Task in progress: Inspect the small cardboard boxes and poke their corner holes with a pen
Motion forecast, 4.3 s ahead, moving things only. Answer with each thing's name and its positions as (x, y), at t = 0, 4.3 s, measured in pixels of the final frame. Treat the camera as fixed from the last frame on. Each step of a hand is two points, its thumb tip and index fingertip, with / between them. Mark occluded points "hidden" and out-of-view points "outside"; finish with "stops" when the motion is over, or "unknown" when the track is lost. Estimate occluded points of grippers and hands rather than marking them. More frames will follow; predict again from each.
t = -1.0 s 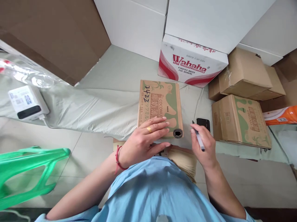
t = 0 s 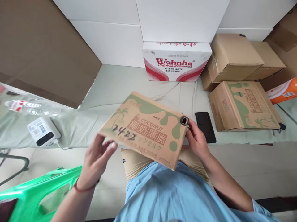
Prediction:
green-patterned coconut cardboard box with handwritten number: (145, 129) (105, 76)
left hand: (117, 149)/(113, 139) (193, 137)/(191, 142)
right hand: (183, 127)/(180, 119) (282, 135)/(268, 136)

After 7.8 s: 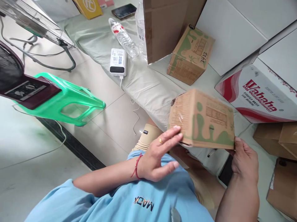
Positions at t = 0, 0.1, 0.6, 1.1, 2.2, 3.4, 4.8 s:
green-patterned coconut cardboard box: (202, 120) (205, 122) (201, 120) (190, 116) (200, 116) (202, 121) (201, 121)
left hand: (177, 165)/(184, 136) (184, 171)/(199, 145) (185, 158)/(192, 132) (169, 127)/(165, 110) (174, 126)/(167, 113) (190, 126)/(189, 103) (190, 110)/(187, 106)

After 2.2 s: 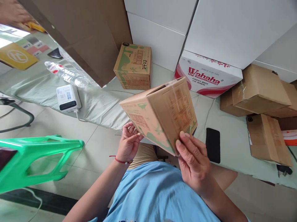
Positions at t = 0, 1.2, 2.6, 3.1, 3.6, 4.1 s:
green-patterned coconut cardboard box: (160, 114) (161, 118) (160, 119) (153, 119) (165, 115) (166, 114)
left hand: (141, 134)/(132, 125) (132, 131)/(121, 112) (121, 118)/(132, 113) (156, 166)/(155, 122) (180, 155)/(175, 144) (183, 142)/(177, 142)
right hand: (180, 153)/(178, 143) (194, 131)/(195, 117) (187, 108)/(184, 109) unknown

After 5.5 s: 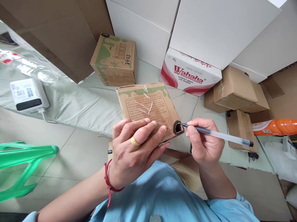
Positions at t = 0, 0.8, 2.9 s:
green-patterned coconut cardboard box: (148, 111) (148, 112) (161, 117)
black and clear pen: (218, 134) (220, 133) (199, 133)
left hand: (164, 139)/(165, 131) (164, 138)/(166, 131) (151, 157)/(139, 99)
right hand: (186, 129)/(186, 126) (191, 128)/(190, 127) (188, 144)/(200, 138)

